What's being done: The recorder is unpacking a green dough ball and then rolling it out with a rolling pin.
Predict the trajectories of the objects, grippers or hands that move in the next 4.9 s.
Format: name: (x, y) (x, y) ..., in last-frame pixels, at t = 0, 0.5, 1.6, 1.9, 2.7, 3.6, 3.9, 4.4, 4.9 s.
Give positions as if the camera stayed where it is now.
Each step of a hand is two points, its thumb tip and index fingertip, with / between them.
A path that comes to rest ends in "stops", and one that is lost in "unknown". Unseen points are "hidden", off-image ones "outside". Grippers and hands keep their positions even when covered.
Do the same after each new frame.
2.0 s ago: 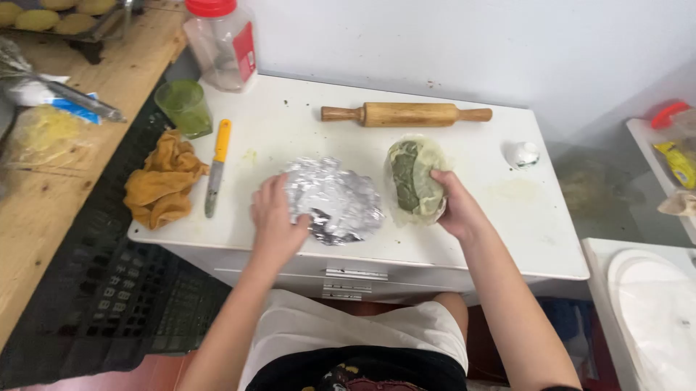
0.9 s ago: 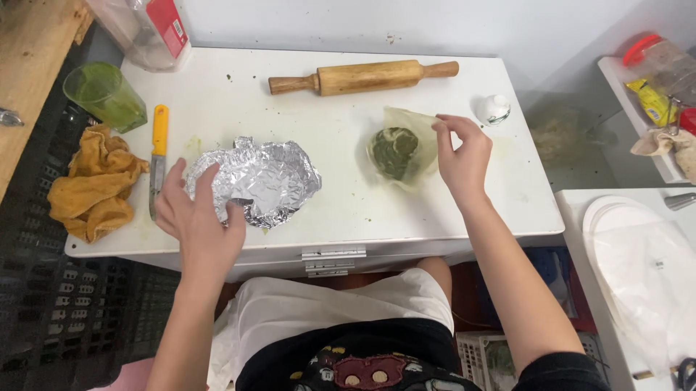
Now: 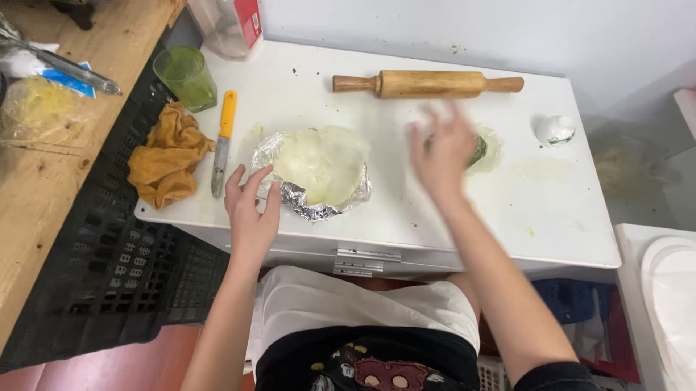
green dough ball: (465, 150) (465, 150) (465, 150) (465, 150) (465, 150) (425, 143) (421, 160) (401, 174) (411, 171)
crumpled aluminum foil: (312, 179) (320, 177) (358, 201) (438, 226) outside outside stops
greasy round parchment sheet: (485, 152) (469, 152) (375, 169) (473, 199) outside hidden hidden hidden hidden
translucent round parchment sheet: hidden (452, 146) (452, 146) (452, 146) (452, 146) (424, 145) (417, 159) (396, 171) (401, 172)
left hand: (279, 187)/(272, 168) (284, 180)/(269, 165) (303, 201)/(297, 169) (367, 213)/(370, 179) (399, 233)/(375, 175) (344, 241)/(332, 189) (363, 230)/(368, 194) (390, 181)/(381, 167) (390, 167)/(383, 161)
right hand: (412, 129)/(424, 108) (499, 145)/(517, 122) (458, 138)/(471, 101) (498, 226)/(481, 193) outside (434, 171)/(447, 128) (445, 187)/(455, 154) (407, 209)/(410, 167) (404, 186)/(426, 150)

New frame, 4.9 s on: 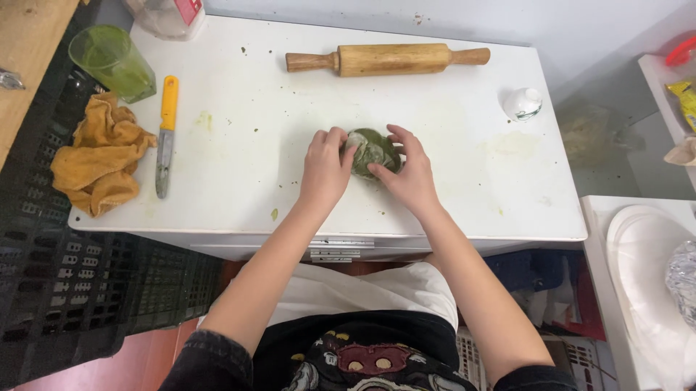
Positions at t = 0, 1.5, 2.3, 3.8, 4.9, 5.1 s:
green dough ball: (371, 153) (358, 182) (343, 208) (329, 215) (345, 235) (336, 236)
translucent round parchment sheet: (364, 152) (376, 165) (382, 169) (408, 189) (385, 149) (385, 149)
left hand: (353, 147)/(344, 141) (369, 209)/(344, 151) (372, 245)/(317, 162) (317, 236)/(330, 221) (329, 252)/(334, 228) (356, 255)/(306, 208)
right hand: (369, 166)/(389, 126) (395, 152)/(389, 155) (389, 194)/(377, 172) (476, 177)/(459, 176) (360, 222)/(353, 196) (349, 222)/(345, 197)

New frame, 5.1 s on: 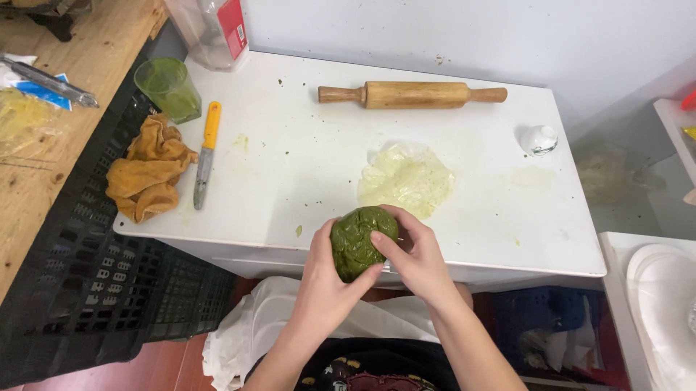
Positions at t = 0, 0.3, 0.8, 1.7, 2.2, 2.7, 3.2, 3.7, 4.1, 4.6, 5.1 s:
green dough ball: (363, 242) (369, 239) (372, 219) (394, 272) (424, 233) (376, 241) (340, 209) (412, 196) (424, 179) (449, 182) (408, 175)
left hand: (378, 266)/(335, 218) (369, 259)/(350, 229) (345, 234)/(341, 212) (389, 293)/(360, 257) (385, 300)/(325, 237) (420, 272)/(348, 185) (355, 205)/(311, 175) (416, 240)/(407, 132) (384, 137)/(379, 105) (418, 168)/(382, 105) (410, 176)/(386, 131)
right hand: (374, 235)/(371, 212) (381, 228)/(379, 215) (390, 204)/(390, 190) (386, 269)/(395, 235) (436, 212)/(443, 215) (488, 264)/(418, 214) (448, 238)/(438, 186) (413, 192)/(397, 183) (434, 174)/(421, 159) (475, 155)/(453, 152) (510, 217)/(423, 156)

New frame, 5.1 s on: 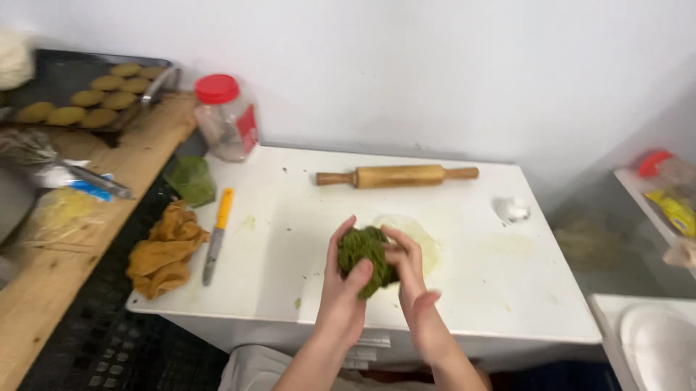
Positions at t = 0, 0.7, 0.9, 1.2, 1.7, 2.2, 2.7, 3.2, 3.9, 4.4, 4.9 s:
green dough ball: (365, 258) (372, 288) (387, 307) (376, 333) (395, 262) (351, 265) (385, 296) (386, 262) (386, 267) (393, 298) (397, 247)
left hand: (367, 259)/(351, 223) (384, 317)/(346, 255) (421, 385)/(369, 270) (392, 331)/(366, 314) (399, 303)/(358, 234) (339, 261)/(320, 244) (388, 273)/(386, 276) (362, 251)/(368, 236) (407, 281)/(356, 237) (388, 279)/(375, 287) (419, 306)/(384, 218)
right hand: (440, 290)/(377, 241) (419, 291)/(379, 245) (410, 278)/(395, 267) (420, 302)/(396, 306) (446, 275)/(427, 253) (368, 283)/(389, 252) (396, 272)/(396, 291) (415, 251)/(413, 231) (424, 253)/(419, 241) (413, 283)/(400, 280) (458, 264)/(431, 232)

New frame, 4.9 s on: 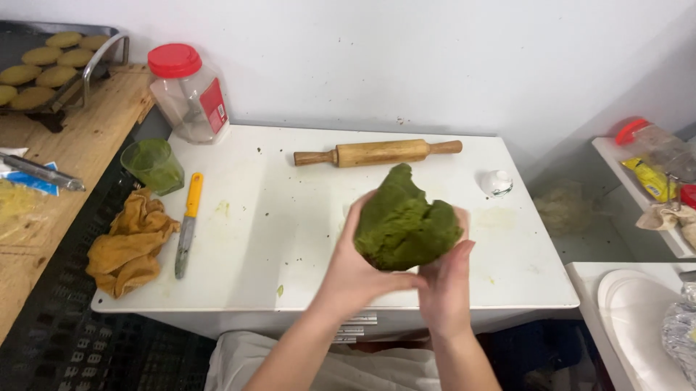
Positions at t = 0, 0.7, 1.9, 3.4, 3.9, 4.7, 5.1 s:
green dough ball: (403, 223) (464, 225) (380, 256) (396, 255) (405, 244) (377, 238) (416, 207)
translucent round parchment sheet: (388, 228) (381, 230) (367, 268) (380, 262) stops
left hand: (430, 287)/(388, 191) (357, 192)/(351, 188) (347, 252)/(330, 272) (352, 281)/(347, 287) (348, 284)/(346, 288) (351, 287)/(348, 291) (353, 288)/(349, 294)
right hand: (473, 240)/(439, 205) (495, 178)/(488, 180) (368, 262)/(385, 220) (385, 258)/(386, 224) (398, 242)/(406, 218) (371, 244)/(368, 216) (407, 210)/(416, 183)

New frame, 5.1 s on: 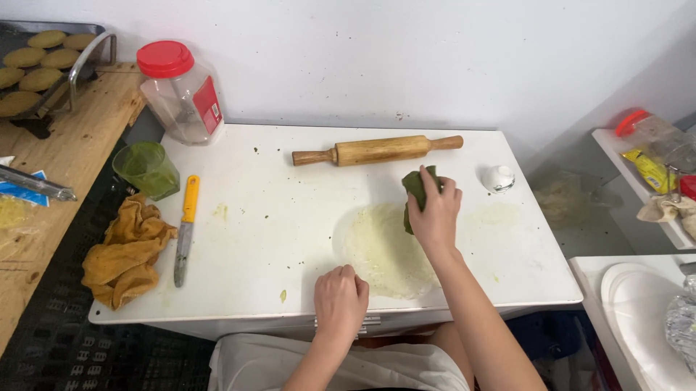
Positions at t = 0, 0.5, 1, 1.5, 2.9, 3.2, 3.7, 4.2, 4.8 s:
green dough ball: (420, 195) (382, 275) (465, 236) (425, 259) (387, 244) (390, 243) (403, 203) (377, 199) (376, 260)
translucent round parchment sheet: (387, 251) (386, 240) (369, 243) (315, 240) (351, 239) (360, 255) (368, 280) (355, 309) (299, 336)
left hand: (357, 280)/(353, 286) (356, 283)/(353, 286) (335, 267)/(331, 276) (283, 277)/(279, 288) (331, 282)/(327, 287) (335, 291)/(332, 298) (334, 310)/(327, 316) (316, 329)/(307, 338) (241, 363)/(238, 371)
right hand: (411, 199)/(419, 171) (376, 275)/(375, 245) (461, 232)/(468, 207) (429, 278)/(447, 230) (379, 245)/(398, 240) (382, 248)/(401, 241) (388, 202)/(407, 201) (364, 203)/(384, 194) (370, 265)/(379, 217)

